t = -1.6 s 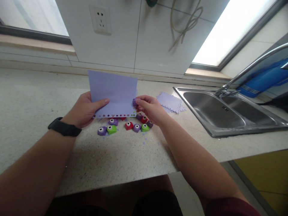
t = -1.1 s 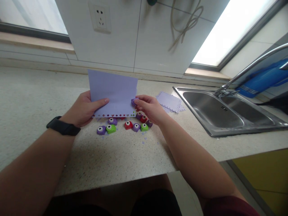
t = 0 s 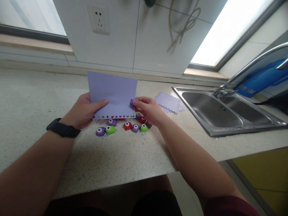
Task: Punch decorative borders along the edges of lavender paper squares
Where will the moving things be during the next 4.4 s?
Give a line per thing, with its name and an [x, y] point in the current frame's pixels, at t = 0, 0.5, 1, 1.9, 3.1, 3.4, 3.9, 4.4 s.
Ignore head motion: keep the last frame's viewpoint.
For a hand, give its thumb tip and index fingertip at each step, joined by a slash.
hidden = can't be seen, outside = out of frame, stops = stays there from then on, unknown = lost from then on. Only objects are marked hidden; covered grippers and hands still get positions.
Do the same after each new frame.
purple craft punch: [133, 104] [134, 103] [135, 103] [136, 103] [140, 107] [140, 107] [144, 98] [141, 103]
right hand: [132, 102]/[132, 101] [132, 101]/[133, 102] [133, 101]/[133, 103] [132, 102]/[133, 101] [132, 114]/[141, 108] [130, 113]/[139, 106] [141, 94]/[143, 100] [136, 104]/[137, 108]

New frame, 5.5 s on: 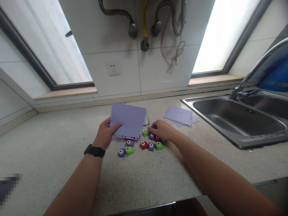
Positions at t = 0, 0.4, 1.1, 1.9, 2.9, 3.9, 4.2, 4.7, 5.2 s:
lavender paper square: [128, 121] [127, 121] [118, 114] [113, 112] [125, 116] [130, 122] stops
red craft punch: [158, 139] [158, 139] [158, 139] [158, 138] [153, 114] [159, 111] [157, 113] [155, 113] [153, 114]
left hand: [122, 124]/[120, 118] [121, 123]/[119, 117] [115, 119]/[113, 115] [111, 117]/[109, 114] [120, 119]/[118, 116] [119, 123]/[118, 121] unknown
right hand: [148, 128]/[154, 134] [148, 128]/[151, 133] [151, 122]/[149, 122] [157, 140]/[154, 138] [153, 114]/[156, 113] [154, 118]/[159, 108] [152, 120]/[158, 109] [152, 120]/[155, 108] [150, 121]/[152, 109]

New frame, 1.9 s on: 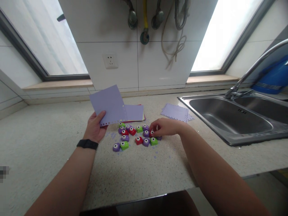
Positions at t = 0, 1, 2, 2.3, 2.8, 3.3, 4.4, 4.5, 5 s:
lavender paper square: [109, 106] [121, 111] [126, 117] [126, 118] [127, 119] [126, 119] [125, 120] [125, 119] [125, 117]
red craft punch: [153, 134] [150, 109] [155, 107] [153, 108] [151, 108] [149, 109] [146, 113] [146, 113] [144, 116]
left hand: [107, 111]/[104, 108] [116, 114]/[114, 110] [115, 117]/[113, 115] unknown
right hand: [152, 136]/[150, 134] [150, 109]/[153, 109] [150, 113]/[156, 103] [149, 115]/[154, 104] [148, 115]/[152, 103] [146, 116]/[148, 104] [143, 120]/[146, 110] [143, 119]/[146, 109] [142, 114]/[143, 116]

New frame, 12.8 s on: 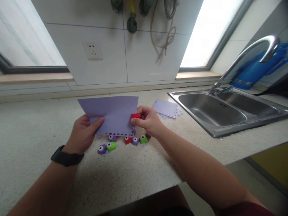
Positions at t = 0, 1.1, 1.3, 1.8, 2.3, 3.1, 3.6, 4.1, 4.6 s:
lavender paper square: [112, 115] [109, 112] [111, 113] [114, 120] [115, 126] [118, 108] [117, 109] [114, 106] [112, 103]
red craft punch: [135, 118] [137, 112] [138, 118] [138, 122] [138, 122] [138, 123] [138, 123] hidden hidden
left hand: [104, 118]/[102, 114] [102, 115]/[100, 110] [102, 116]/[99, 110] [104, 120]/[98, 112] [106, 123]/[105, 114] [115, 124]/[114, 128] [116, 125]/[117, 126] [114, 121]/[115, 122] [108, 115]/[108, 120]
right hand: [128, 122]/[138, 117] [136, 109]/[136, 113] [135, 119]/[138, 122] [136, 121]/[139, 123] [131, 117]/[133, 123] [134, 109]/[135, 113] [132, 110]/[133, 115] [134, 121]/[136, 125] [136, 133]/[131, 132]

